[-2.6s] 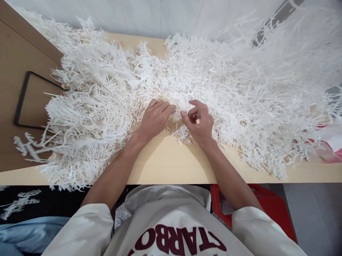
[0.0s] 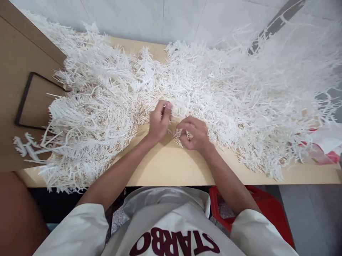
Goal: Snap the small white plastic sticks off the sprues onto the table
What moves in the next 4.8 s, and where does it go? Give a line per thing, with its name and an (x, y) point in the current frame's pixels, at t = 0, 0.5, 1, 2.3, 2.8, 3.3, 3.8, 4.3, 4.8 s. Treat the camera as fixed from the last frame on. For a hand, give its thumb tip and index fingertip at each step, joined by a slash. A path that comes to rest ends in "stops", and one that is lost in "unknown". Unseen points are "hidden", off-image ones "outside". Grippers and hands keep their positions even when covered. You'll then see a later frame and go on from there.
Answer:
white plastic branched sprue: (171, 107) (182, 113) (182, 111) (180, 121) (180, 122) (179, 114) (179, 115) (180, 115) (171, 108)
left hand: (170, 105)/(170, 110) (182, 117)/(182, 116) (179, 117)/(183, 115) (183, 115)/(179, 123) (180, 113)/(175, 121) (177, 111)/(176, 116) (179, 115)/(178, 120) (175, 117)/(177, 122) (167, 102)/(168, 108)
right hand: (181, 134)/(175, 134) (183, 117)/(181, 115) (185, 118)/(184, 118) (184, 126)/(186, 132) (184, 128)/(188, 133) (178, 119)/(181, 119) (178, 122)/(177, 122) (179, 124)/(180, 130) (178, 120)/(179, 117)

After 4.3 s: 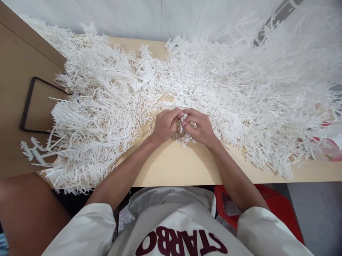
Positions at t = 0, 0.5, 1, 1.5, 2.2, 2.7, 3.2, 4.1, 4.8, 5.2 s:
white plastic branched sprue: (183, 114) (173, 107) (180, 107) (174, 108) (182, 108) (173, 104) (180, 101) (184, 98) (182, 99) (182, 101)
left hand: (178, 116)/(180, 121) (169, 101)/(169, 107) (180, 114)/(181, 112) (166, 107)/(171, 109) (181, 115)/(181, 116) (167, 98)/(171, 99) (173, 100)/(175, 104) (174, 99)/(178, 102) (183, 107)/(177, 114) (184, 109)/(176, 118)
right hand: (182, 123)/(183, 129) (181, 119)/(181, 116) (181, 116)/(179, 112) (177, 128)/(181, 133) (182, 118)/(184, 123) (182, 123)/(190, 134) (185, 115)/(186, 108) (195, 111)/(192, 107) (185, 113)/(185, 114) (178, 122)/(183, 128)

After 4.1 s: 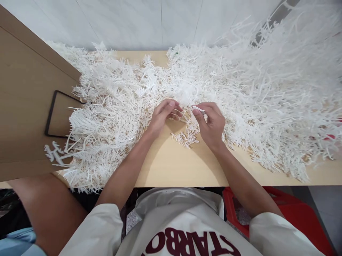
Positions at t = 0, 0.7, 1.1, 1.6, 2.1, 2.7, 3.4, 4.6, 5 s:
white plastic branched sprue: (184, 101) (182, 102) (182, 104) (178, 96) (182, 101) (173, 89) (183, 102) (179, 97) (180, 98)
left hand: (174, 103)/(179, 105) (184, 109)/(178, 116) (185, 112)/(178, 120) (177, 105)/(174, 113) (186, 115)/(177, 120) (174, 104)/(170, 114) (183, 116)/(179, 121) (180, 110)/(174, 117) (180, 114)/(178, 117)
right hand: (195, 112)/(192, 108) (185, 115)/(186, 116) (179, 124)/(185, 130) (169, 138)/(171, 138) (184, 120)/(187, 124) (172, 147)/(176, 153) (183, 124)/(187, 130) (180, 119)/(183, 117) (179, 128)/(182, 134)

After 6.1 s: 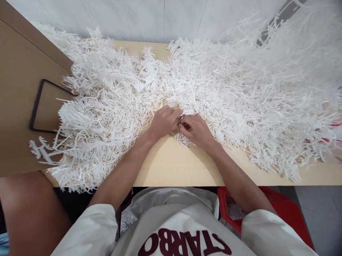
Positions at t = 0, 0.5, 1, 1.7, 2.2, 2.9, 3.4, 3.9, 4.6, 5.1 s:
white plastic branched sprue: (183, 97) (178, 89) (181, 96) (178, 93) (179, 92) (177, 90) (179, 91) (181, 92) (159, 81) (178, 91)
left hand: (180, 114)/(179, 118) (177, 102)/(171, 110) (182, 110)/(175, 116) (179, 106)/(172, 112) (180, 107)/(173, 112) (177, 102)/(171, 110) (186, 107)/(183, 106) (181, 110)/(178, 109) (159, 90)/(159, 100) (179, 108)/(175, 112)
right hand: (180, 124)/(183, 129) (166, 145)/(167, 148) (175, 126)/(179, 128) (178, 134)/(183, 142) (176, 121)/(179, 122) (179, 119)/(180, 110) (185, 111)/(186, 111) (182, 107)/(182, 108) (189, 115)/(188, 120) (181, 113)/(182, 118)

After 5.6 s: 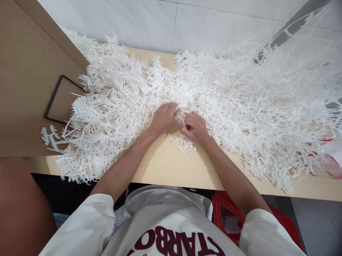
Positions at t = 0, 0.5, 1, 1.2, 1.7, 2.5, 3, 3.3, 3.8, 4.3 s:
right hand: (182, 126)/(189, 132) (183, 115)/(184, 112) (179, 119)/(181, 125) (178, 119)/(182, 126) (184, 118)/(188, 127) (179, 116)/(180, 114) (180, 121)/(184, 128) (180, 120)/(183, 127) (179, 118)/(181, 124) (179, 120)/(184, 126)

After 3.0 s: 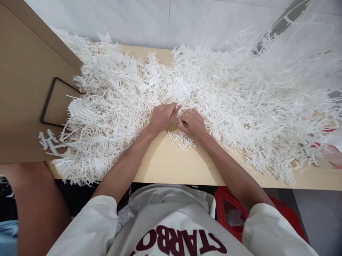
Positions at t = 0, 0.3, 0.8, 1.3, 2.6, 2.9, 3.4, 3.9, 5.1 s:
white plastic branched sprue: (180, 92) (178, 90) (179, 93) (180, 94) (175, 87) (178, 91) (179, 92) (173, 85) (180, 102)
left hand: (180, 107)/(173, 112) (178, 104)/(172, 110) (180, 107)/(174, 113) (181, 108)/(174, 113) (176, 101)/(171, 109) (178, 105)/(173, 112) (177, 108)/(173, 113) (172, 99)/(168, 106) (189, 126)/(184, 123)
right hand: (179, 118)/(183, 125) (179, 117)/(183, 124) (178, 115)/(180, 121) (178, 118)/(183, 123) (180, 118)/(179, 117) (175, 120)/(177, 120) (180, 122)/(183, 129) (170, 135)/(172, 137) (191, 107)/(190, 100)

